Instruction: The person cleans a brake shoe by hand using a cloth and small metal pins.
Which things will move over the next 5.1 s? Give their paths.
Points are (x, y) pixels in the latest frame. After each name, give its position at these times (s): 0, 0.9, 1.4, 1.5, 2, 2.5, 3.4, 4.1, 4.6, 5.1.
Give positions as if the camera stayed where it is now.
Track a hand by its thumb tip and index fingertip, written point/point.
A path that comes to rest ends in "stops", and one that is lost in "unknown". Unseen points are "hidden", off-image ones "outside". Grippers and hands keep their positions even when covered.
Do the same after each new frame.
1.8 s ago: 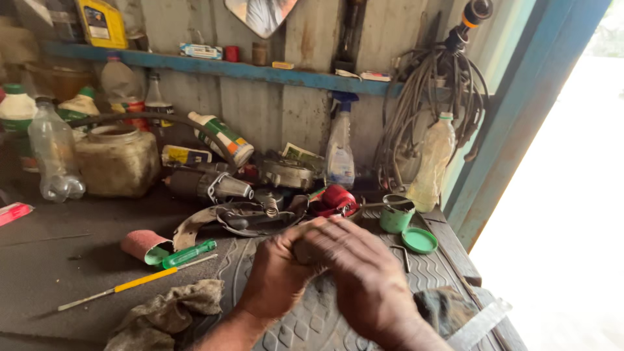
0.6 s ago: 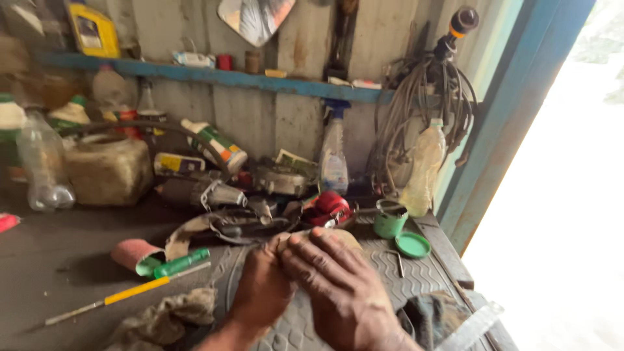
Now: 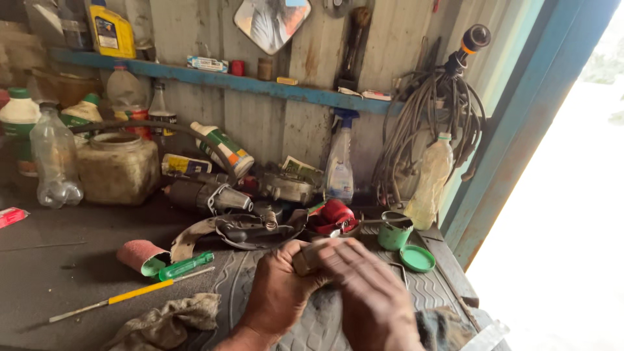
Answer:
curved rusty brake shoe with lever: (314, 256) (309, 254) (319, 255) (319, 260) (308, 255) (307, 259) (295, 251) (297, 253) (323, 271) (316, 278)
small worn piece of emery cloth: hidden (337, 237) (367, 232) (375, 239) (319, 248) (312, 248) (297, 239) (297, 244) (294, 255) (292, 272)
left hand: (337, 271)/(330, 255) (310, 275)/(307, 249) (302, 254)/(303, 243) (306, 260)/(303, 245) (299, 258)/(300, 234) (307, 266)/(309, 237) (307, 268)/(300, 222) (309, 274)/(305, 225) (288, 270)/(305, 237) (277, 242)/(288, 242)
right hand: (347, 281)/(323, 251) (358, 275)/(344, 242) (375, 253)/(371, 234) (386, 252)/(385, 237) (341, 275)/(331, 250) (332, 275)/(324, 254) (318, 275)/(304, 242) (317, 287)/(303, 249) (321, 297)/(298, 257) (322, 310)/(298, 273)

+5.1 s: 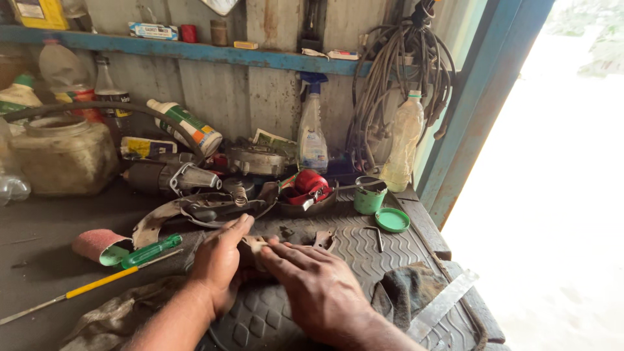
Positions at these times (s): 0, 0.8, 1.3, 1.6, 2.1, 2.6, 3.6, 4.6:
small worn piece of emery cloth: (258, 248) (285, 252) (301, 247) (306, 240) (310, 242) (348, 214) (319, 238) (354, 226)
left hand: (244, 220)/(257, 219) (251, 219)/(258, 227) (247, 219)/(255, 224) (244, 214)/(253, 221) (245, 215)/(252, 222) (257, 220)/(254, 214) (255, 221)/(250, 215) (259, 229)/(252, 210)
right hand: (292, 282)/(265, 249) (315, 278)/(292, 251) (329, 263)/(306, 246) (336, 257)/(309, 238) (345, 263)/(317, 242) (362, 229)/(357, 215) (340, 256)/(323, 241) (366, 237)/(360, 229)

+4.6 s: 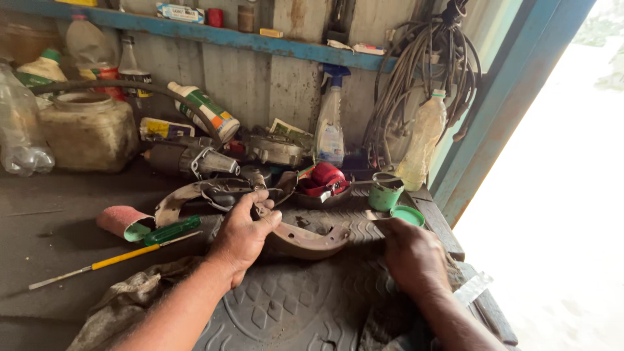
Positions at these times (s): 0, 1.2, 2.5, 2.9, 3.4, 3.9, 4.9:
curved rusty brake shoe with lever: (306, 241) (324, 246) (302, 251) (301, 252) (328, 241) (303, 247) (321, 240)
small worn piece of emery cloth: (374, 217) (379, 206) (302, 227) (290, 234) (285, 241) (303, 226) (363, 231)
left hand: (279, 214)/(271, 195) (284, 290)/(298, 232) (280, 296)/(283, 247) (278, 290)/(278, 230) (284, 286)/(263, 204) (281, 286)/(274, 226) (285, 287)/(290, 231)
right hand: (386, 229)/(380, 221) (396, 223)/(388, 211) (322, 245)/(307, 227) (313, 255)/(296, 236) (300, 263)/(285, 249) (321, 248)/(303, 234) (370, 253)/(357, 241)

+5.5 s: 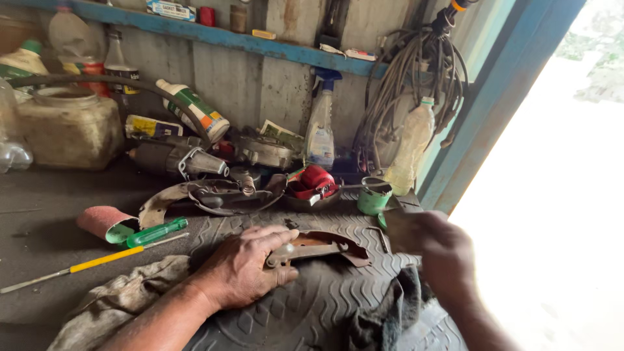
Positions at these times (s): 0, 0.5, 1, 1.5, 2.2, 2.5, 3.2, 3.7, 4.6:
curved rusty brake shoe with lever: (318, 247) (327, 237) (319, 246) (311, 248) (306, 242) (305, 244) (302, 244) stops
small worn piece of emery cloth: (402, 231) (327, 270) (388, 225) (351, 237) hidden hidden hidden hidden hidden
left hand: (299, 274)/(295, 228) (311, 254)/(309, 253) (298, 288)/(286, 223) (290, 280)/(285, 232) (284, 282)/(286, 225) (284, 282)/(289, 229) stops
right hand: (414, 227)/(399, 215) (335, 259)/(324, 259) (388, 230)/(380, 222) (364, 243)/(346, 227) (329, 265)/(307, 248) (312, 274)/(293, 256) (310, 269)/(289, 252) (330, 257)/(306, 247) (316, 271)/(293, 252)

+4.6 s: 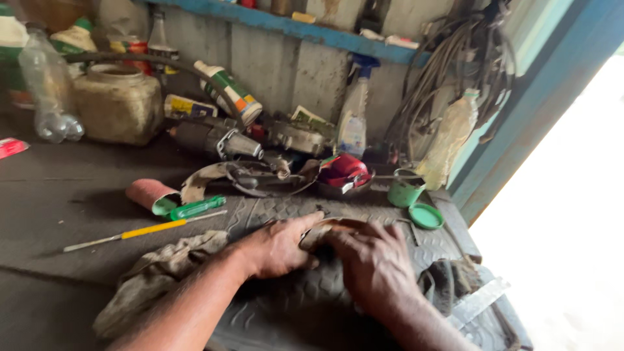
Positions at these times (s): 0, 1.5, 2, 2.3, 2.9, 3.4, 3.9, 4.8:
curved rusty brake shoe with lever: (333, 230) (337, 233) (343, 230) (350, 231) stops
small worn piece of emery cloth: hidden hidden (349, 258) (428, 216) (365, 227) (393, 226) (371, 230) (369, 229)
left hand: (316, 265)/(322, 214) (311, 267)/(320, 220) (312, 265)/(317, 212) (329, 227)/(329, 200) (350, 217)/(343, 219) (330, 261)/(323, 215) (335, 254)/(320, 228) (342, 248)/(345, 236)
right hand: (350, 257)/(327, 236) (358, 258)/(336, 241) (366, 264)/(344, 259) (438, 215)/(429, 204) (354, 232)/(365, 206) (393, 227)/(400, 224) (372, 235)/(378, 231) (368, 235)/(379, 235)

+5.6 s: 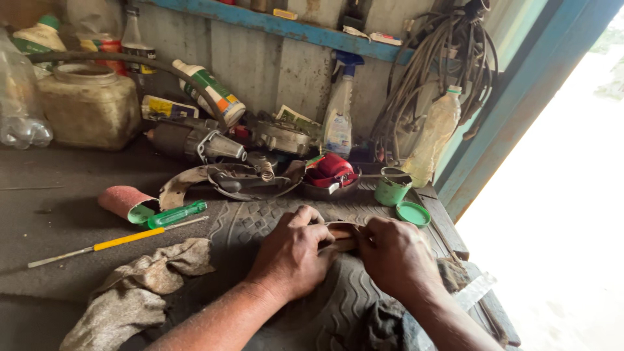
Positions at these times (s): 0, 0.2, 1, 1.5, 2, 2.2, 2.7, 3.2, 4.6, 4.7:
curved rusty brake shoe with lever: (341, 236) (341, 237) (339, 238) (340, 237) (338, 235) (334, 236) (338, 237) (333, 244) (317, 242) (315, 251)
small worn piece of emery cloth: (362, 233) (358, 232) hidden hidden hidden hidden hidden (361, 237) (323, 271) (335, 256)
left hand: (334, 254)/(329, 244) (332, 253)/(330, 243) (327, 256)/(326, 244) (332, 253)/(328, 242) (332, 248)/(331, 236) (332, 252)/(331, 238) (330, 250)/(324, 241) (313, 291)/(321, 222) (298, 296)/(316, 239) (301, 296)/(317, 235)
right hand: (357, 232)/(369, 241) (355, 231)/(366, 237) (358, 243)/(362, 244) (357, 235)/(366, 242) (355, 238)/(361, 239) (344, 245)/(339, 242) (347, 238)/(360, 241) (360, 235)/(370, 243) (319, 254)/(321, 244) (326, 235)/(326, 231)

